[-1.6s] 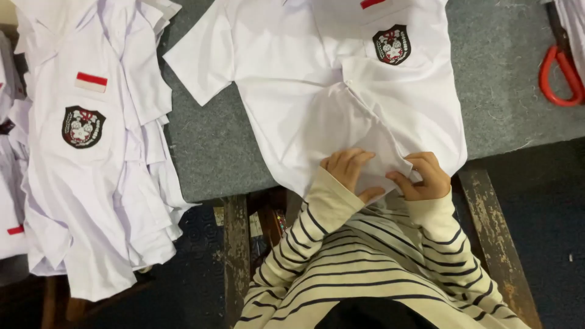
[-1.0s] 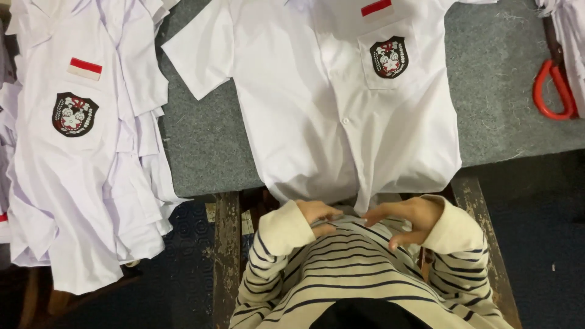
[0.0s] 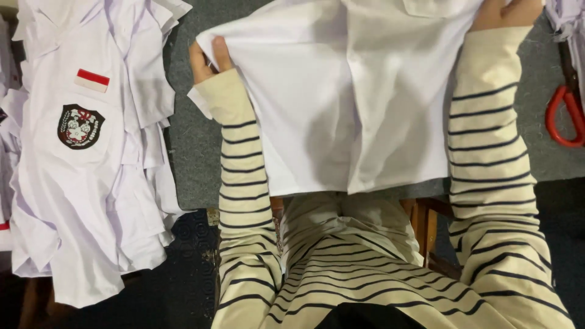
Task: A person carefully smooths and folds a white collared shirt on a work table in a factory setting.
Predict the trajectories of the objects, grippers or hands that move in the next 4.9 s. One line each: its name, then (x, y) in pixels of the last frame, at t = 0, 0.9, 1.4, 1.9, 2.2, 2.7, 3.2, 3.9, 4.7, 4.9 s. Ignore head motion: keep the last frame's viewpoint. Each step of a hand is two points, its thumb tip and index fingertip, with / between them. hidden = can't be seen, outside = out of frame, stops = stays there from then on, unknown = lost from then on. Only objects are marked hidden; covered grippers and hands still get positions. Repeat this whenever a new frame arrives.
white collared school shirt: (347, 37) (337, 40) (340, 46) (340, 45) (339, 46) (338, 49) stops
left hand: (217, 39)/(215, 39) (332, 64)/(329, 62) (356, 101)/(344, 105) (375, 138)/(365, 131) (375, 154)/(375, 129) (377, 146)/(362, 153) (350, 111)/(343, 117) (346, 100)/(344, 98) stops
right hand: outside (354, 77)/(376, 82) (358, 79)/(371, 80) (349, 86)/(364, 92) (344, 94)/(357, 95) (349, 87)/(365, 93) (344, 89)/(352, 98) (352, 92)/(351, 93) stops

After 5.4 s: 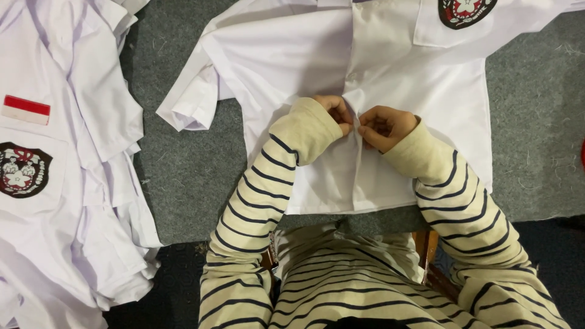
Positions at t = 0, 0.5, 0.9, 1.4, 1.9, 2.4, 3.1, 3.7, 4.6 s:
white collared school shirt: (351, 73) (351, 74) (350, 73) (351, 73) (351, 74) (351, 73) (349, 73) (347, 73) (357, 100)
left hand: (351, 130)/(353, 123) (351, 126)/(353, 120) (353, 124)/(351, 118) (353, 120)/(348, 116) (354, 123)/(349, 118) (354, 122)/(349, 117) (351, 126)/(346, 104) (354, 122)/(345, 88) (263, 215)/(259, 215)
right hand: (363, 129)/(360, 126) (353, 132)/(355, 124) (348, 136)/(356, 125) (353, 135)/(356, 125) (355, 135)/(361, 125) (360, 124)/(361, 125) (358, 124)/(362, 120) (392, 93)/(391, 90) (488, 184)/(494, 185)

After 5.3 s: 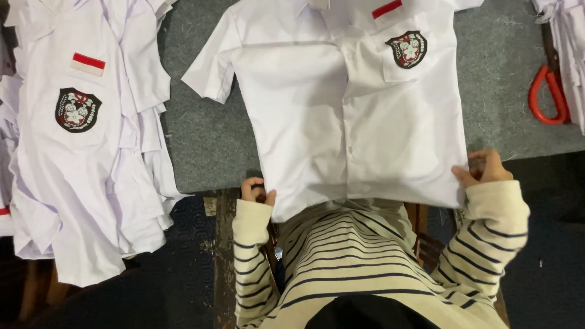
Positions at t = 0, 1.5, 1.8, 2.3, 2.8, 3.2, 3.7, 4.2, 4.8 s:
white collared school shirt: (347, 96) (340, 124) (344, 126) stops
left hand: (273, 193)/(262, 183) (261, 162)/(253, 156) (253, 152)/(248, 144) (219, 112)/(196, 112) (184, 116)/(173, 115) (187, 96)/(181, 83) (207, 102)/(162, 77) (198, 120)/(192, 124) (234, 84)/(232, 69)
right hand: (457, 170)/(472, 160) (424, 133)/(445, 106) (440, 116)/(442, 101) (496, 40)/(490, 53) (534, 35)/(539, 33) (531, 37)/(544, 14) (516, 39)/(534, 15) (518, 49)/(527, 24) (460, 39)/(469, 13)

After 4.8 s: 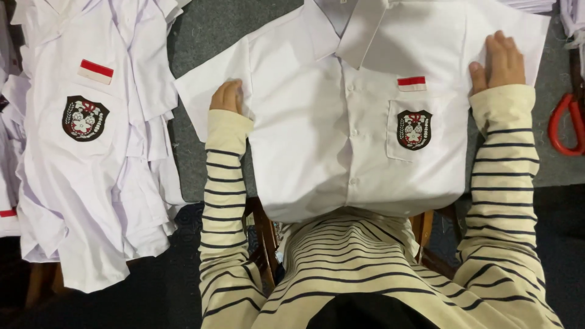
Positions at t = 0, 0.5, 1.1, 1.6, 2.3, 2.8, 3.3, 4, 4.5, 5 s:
left hand: (239, 97)/(239, 82) (226, 93)/(215, 73) (299, 58)/(301, 28) (301, 56)/(299, 26) (314, 71)/(328, 57) (339, 74)/(329, 38) (336, 72)/(327, 40) (336, 74)/(327, 40) (333, 71)/(327, 41) (329, 70)/(328, 42)
right hand: (478, 64)/(490, 38) (478, 57)/(494, 32) (376, 47)/(383, 7) (361, 125)/(371, 120) (351, 199)/(361, 209) (349, 208)/(357, 212) (450, 186)/(472, 183) (462, 195)/(459, 208) (420, 134)/(441, 107) (416, 96)/(438, 74)

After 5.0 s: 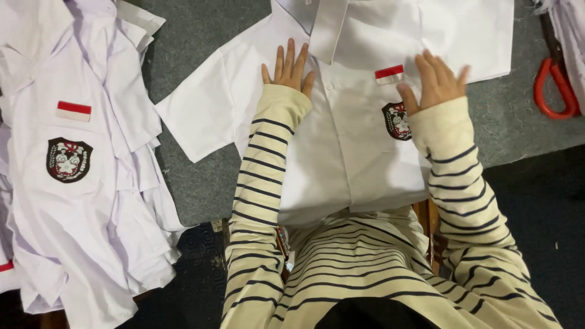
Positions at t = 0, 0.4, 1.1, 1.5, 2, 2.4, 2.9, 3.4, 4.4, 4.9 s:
white collared school shirt: (344, 148) (344, 148) (344, 148) (344, 148) (344, 148) (344, 148) (344, 148) (344, 148) (344, 134) (344, 136)
left hand: (310, 72)/(304, 45) (272, 65)/(258, 42) (204, 113)/(176, 93) (284, 175)/(263, 154) (333, 192)/(321, 159) (366, 215)/(364, 180) (369, 207)/(365, 181) (311, 72)/(309, 72) (309, 38)/(305, 40) (315, 67)/(303, 38)
right hand: (400, 85)/(418, 60) (362, 73)/(366, 43) (363, 72)/(367, 42) (363, 72)/(367, 42) (364, 73)/(368, 44) (362, 74)/(363, 51) (328, 91)/(323, 61) (327, 91)/(323, 63) (322, 83)/(316, 50) (323, 79)/(319, 51)

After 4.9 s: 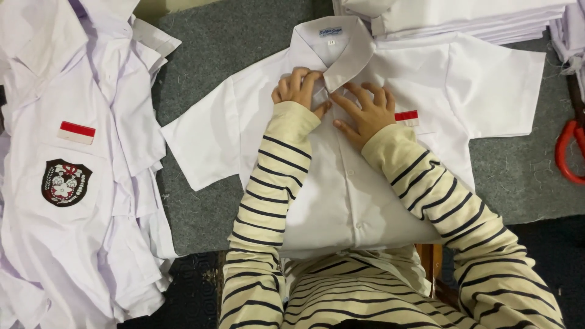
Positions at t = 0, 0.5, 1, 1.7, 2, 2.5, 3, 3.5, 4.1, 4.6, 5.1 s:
white collared school shirt: (353, 185) (352, 185) (353, 184) (353, 184) (352, 184) (353, 183) (353, 184) (352, 183) (352, 182) (354, 192) (357, 202)
left hand: (327, 107)/(318, 78) (330, 99)/(319, 81) (328, 98)/(318, 86) (330, 96)/(317, 86) (331, 97)/(318, 81) (330, 87)/(319, 87) (327, 87)/(319, 83) (327, 85)/(334, 82) (340, 100)/(339, 72) (249, 88)/(245, 74) (237, 91)/(224, 84)
right hand: (335, 123)/(333, 94) (332, 122)/(335, 96) (341, 116)/(343, 95) (341, 117)/(336, 97) (339, 120)/(332, 97) (339, 118)/(334, 102) (346, 106)/(357, 71) (356, 100)/(356, 85) (346, 101)/(354, 70) (436, 71)/(455, 50) (459, 73)/(478, 53)

